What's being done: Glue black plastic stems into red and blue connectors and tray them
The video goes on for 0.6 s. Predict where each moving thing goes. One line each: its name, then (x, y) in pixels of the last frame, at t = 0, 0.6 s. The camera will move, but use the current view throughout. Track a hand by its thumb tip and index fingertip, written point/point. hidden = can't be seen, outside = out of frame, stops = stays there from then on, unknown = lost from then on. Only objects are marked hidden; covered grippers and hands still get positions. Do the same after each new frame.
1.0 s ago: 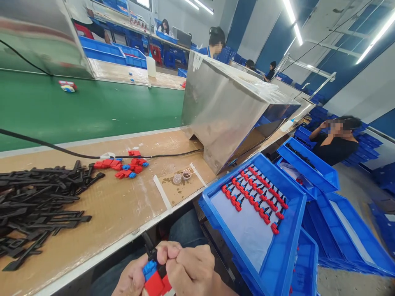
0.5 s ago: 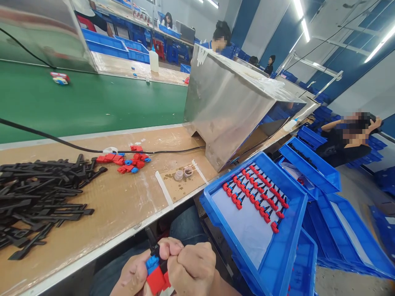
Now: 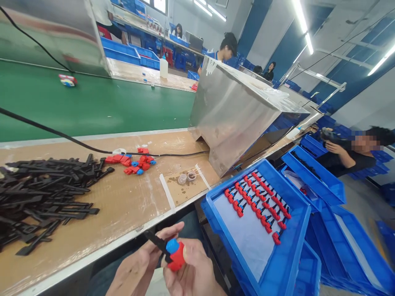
red and blue connector with black stem: (171, 251) (169, 239)
left hand: (145, 244)/(169, 231) (158, 225)/(172, 220)
right hand: (179, 245)/(160, 266) (185, 229)/(160, 257)

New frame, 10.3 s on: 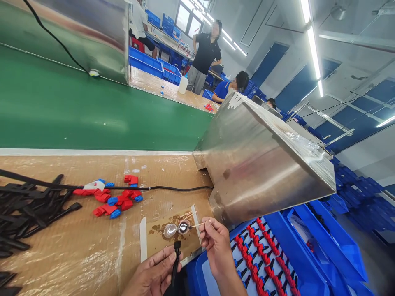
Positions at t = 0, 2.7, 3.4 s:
black plastic stem: (175, 263) (164, 291) (160, 293)
thin glue applicator stick: (198, 224) (176, 274) (168, 279)
left hand: (179, 255)/(174, 249) (167, 282)/(172, 279) (163, 285)/(167, 280)
right hand: (205, 221)/(201, 222) (183, 270)/(176, 277) (171, 288)/outside

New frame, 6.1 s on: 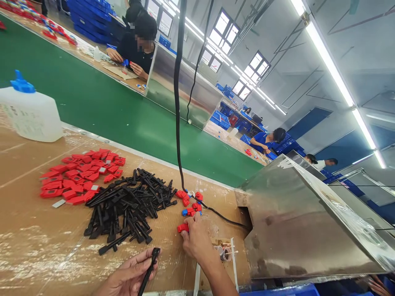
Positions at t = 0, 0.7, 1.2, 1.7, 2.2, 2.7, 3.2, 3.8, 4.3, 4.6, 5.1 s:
black plastic stem: (149, 271) (150, 272) (154, 272) (158, 273) (157, 275) (157, 276) (160, 276) (161, 275) (167, 277) (166, 278) (167, 275)
red and blue connector: (183, 228) (192, 242) (194, 242) (180, 260) (177, 263) (179, 261) (186, 255) (184, 251) (187, 255) stops
right hand: (183, 235)/(180, 227) (195, 239)/(187, 234) (199, 253)/(193, 239) (182, 259)/(171, 261) (180, 263)/(168, 265) (178, 272)/(175, 258) (181, 272)/(186, 254) (188, 256)/(186, 251) (188, 262)/(187, 243) (187, 263)/(180, 252) (185, 261)/(179, 252)

